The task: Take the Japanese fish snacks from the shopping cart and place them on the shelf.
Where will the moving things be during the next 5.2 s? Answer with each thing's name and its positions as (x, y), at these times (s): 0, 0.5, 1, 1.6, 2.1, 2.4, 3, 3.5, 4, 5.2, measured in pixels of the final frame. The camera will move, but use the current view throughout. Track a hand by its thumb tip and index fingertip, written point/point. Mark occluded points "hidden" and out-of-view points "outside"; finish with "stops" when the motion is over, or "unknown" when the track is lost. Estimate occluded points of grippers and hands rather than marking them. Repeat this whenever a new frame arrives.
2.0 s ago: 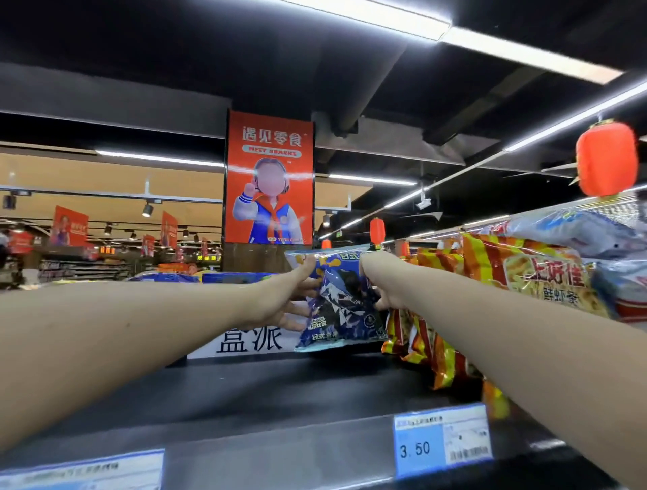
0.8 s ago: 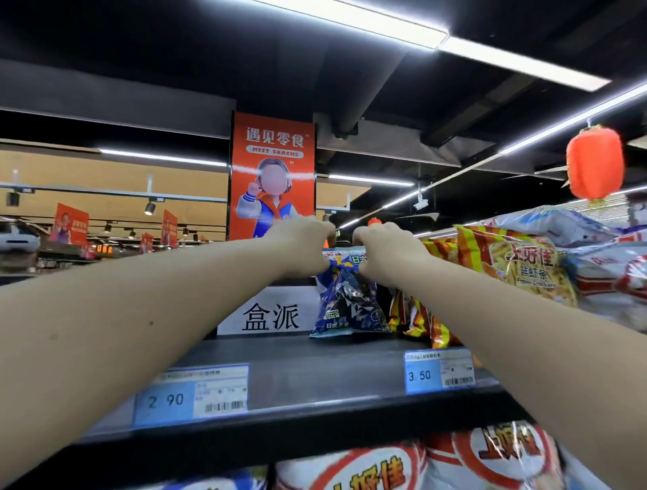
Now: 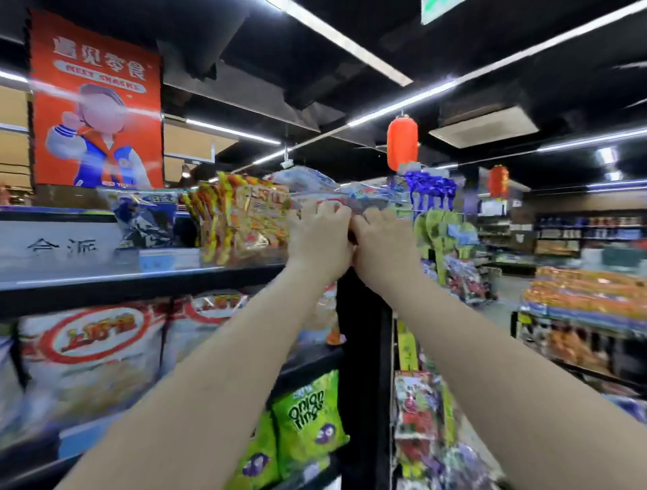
blue Japanese fish snack bag: hidden (629, 420) (629, 420) (629, 420) (629, 420) (633, 422) (629, 415) (622, 394) (608, 413) outside
left hand: (347, 235)/(344, 220) outside/(633, 361) outside outside (635, 427)/(622, 421) (613, 410)/(600, 410) (617, 408)/(606, 405) (621, 397)/(611, 390) (629, 426)/(609, 422) outside
right hand: (364, 254)/(361, 235) outside outside outside outside outside (641, 409)/(639, 406) (639, 395)/(627, 387) (619, 401)/(597, 397) outside

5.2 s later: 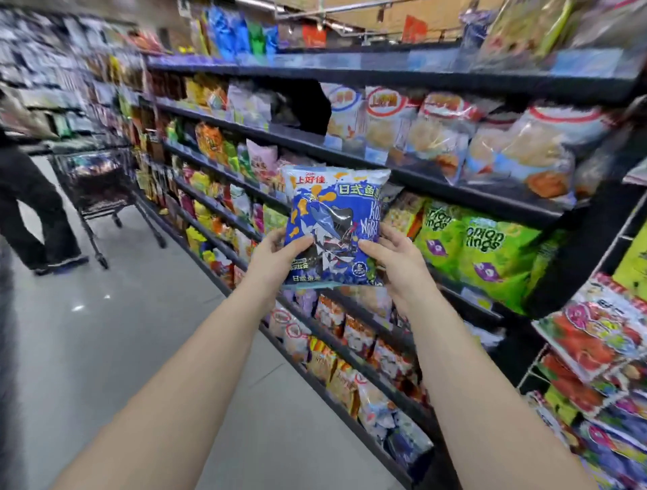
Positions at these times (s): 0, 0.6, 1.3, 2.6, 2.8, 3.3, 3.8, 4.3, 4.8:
blue Japanese fish snack bag: (332, 226) (345, 24) outside (440, 34) (436, 33) (405, 28) (405, 28) hidden hidden
left hand: (314, 235)/(300, 229) (331, 34)/(330, 36) (420, 7)/outside (460, 34)/(452, 43) (458, 28)/(446, 30) (441, 5)/outside (453, 56)/(461, 41) (561, 256)/(609, 238) outside
right hand: (358, 244)/(367, 227) (363, 40)/(374, 28) (444, 8)/outside (485, 31)/(483, 31) (481, 23)/(489, 18) (461, 18)/(468, 7) (473, 71)/(475, 56) (593, 288)/(635, 277) unknown

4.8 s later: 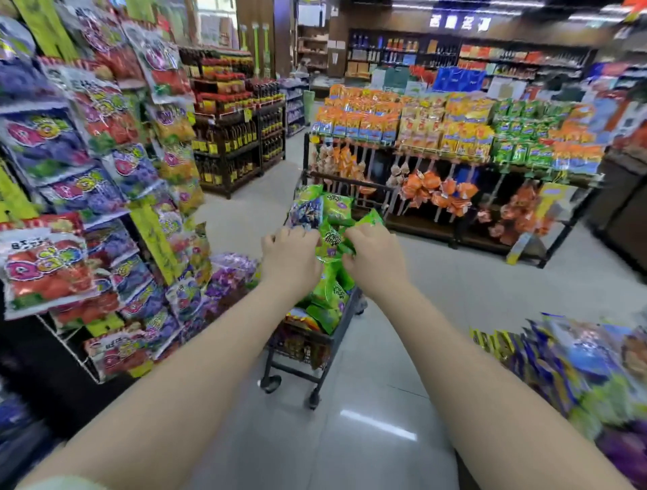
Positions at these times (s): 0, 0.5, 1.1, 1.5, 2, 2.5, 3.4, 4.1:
blue Japanese fish snack bag: hidden (293, 234) (293, 234) (295, 236) (291, 233) (290, 230) (271, 197) (239, 230)
blue Japanese fish snack bag: (305, 212) (305, 212) (305, 212) (306, 213) (306, 216) (305, 209) (285, 219) (240, 241)
left hand: (314, 257)/(314, 241) (298, 236)/(299, 229) (298, 237)/(292, 235) (289, 234)/(276, 241) (304, 236)/(296, 233) (299, 236)/(298, 235) (282, 207)/(282, 206) (240, 242)/(235, 233)
right hand: (349, 259)/(350, 242) (329, 229)/(332, 221) (321, 217)/(320, 214) (311, 202)/(310, 198) (311, 206)/(310, 203) (316, 201)/(316, 200) (289, 207)/(292, 203) (252, 232)/(252, 226)

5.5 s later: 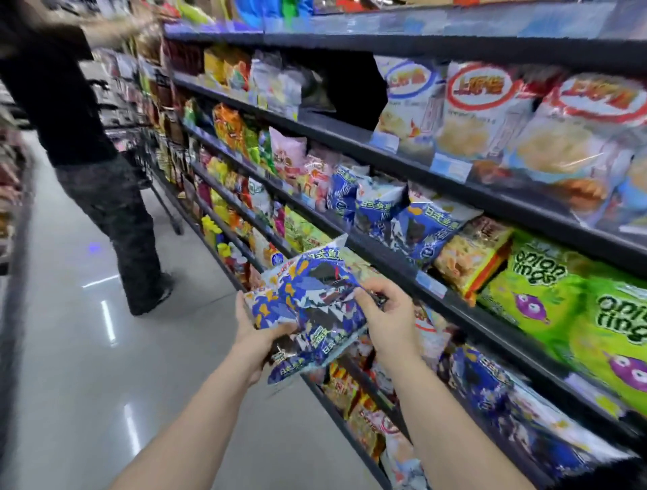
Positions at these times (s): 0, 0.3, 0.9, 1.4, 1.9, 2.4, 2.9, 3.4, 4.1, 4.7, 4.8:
blue Japanese fish snack bag: (275, 325) (267, 275) (274, 111) outside outside outside outside stops
blue Japanese fish snack bag: (321, 298) (304, 260) (318, 111) outside outside outside outside outside outside outside outside
left hand: (300, 327)/(247, 291) (280, 281)/(242, 245) (295, 124)/(275, 76) outside outside outside outside outside outside outside outside
right hand: (353, 291)/(359, 292) (321, 265)/(329, 255) (321, 131)/(332, 127) outside outside outside outside outside outside outside outside

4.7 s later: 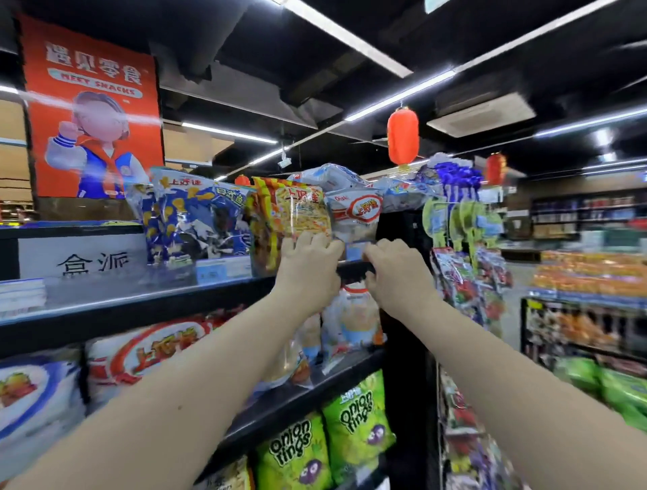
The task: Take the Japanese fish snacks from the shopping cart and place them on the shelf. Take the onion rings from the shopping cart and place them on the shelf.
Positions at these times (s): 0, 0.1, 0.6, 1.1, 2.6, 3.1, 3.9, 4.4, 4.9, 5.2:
green onion rings bag: hidden outside outside outside outside outside (610, 426) outside outside outside
left hand: (333, 268)/(332, 248) (377, 283)/(378, 264) outside outside outside outside (643, 440)/(625, 438) outside outside unknown
right hand: (376, 282)/(376, 270) (423, 295)/(420, 286) outside outside outside outside (637, 429)/(606, 412) outside outside outside

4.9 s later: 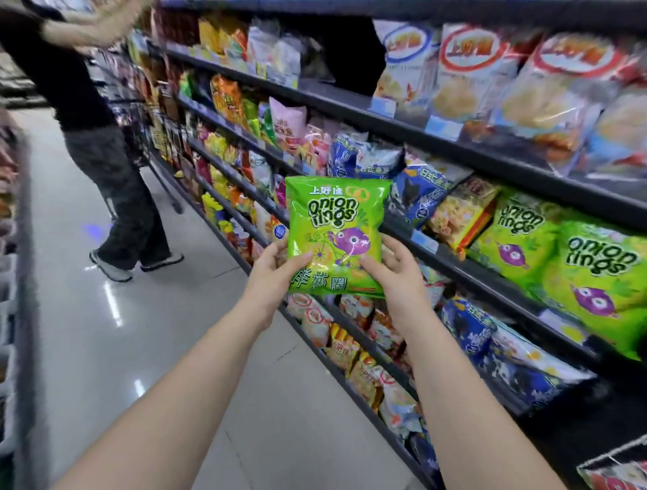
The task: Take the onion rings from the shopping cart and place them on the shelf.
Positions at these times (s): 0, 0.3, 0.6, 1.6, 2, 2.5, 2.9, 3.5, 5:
green onion rings bag: (335, 236) (309, 93) (294, 14) outside outside outside outside outside hidden
left hand: (308, 258)/(301, 244) (293, 105)/(279, 106) (276, 28)/(272, 28) outside outside unknown
right hand: (356, 258)/(372, 237) (329, 119)/(345, 108) (317, 37)/(329, 23) outside outside outside outside outside outside

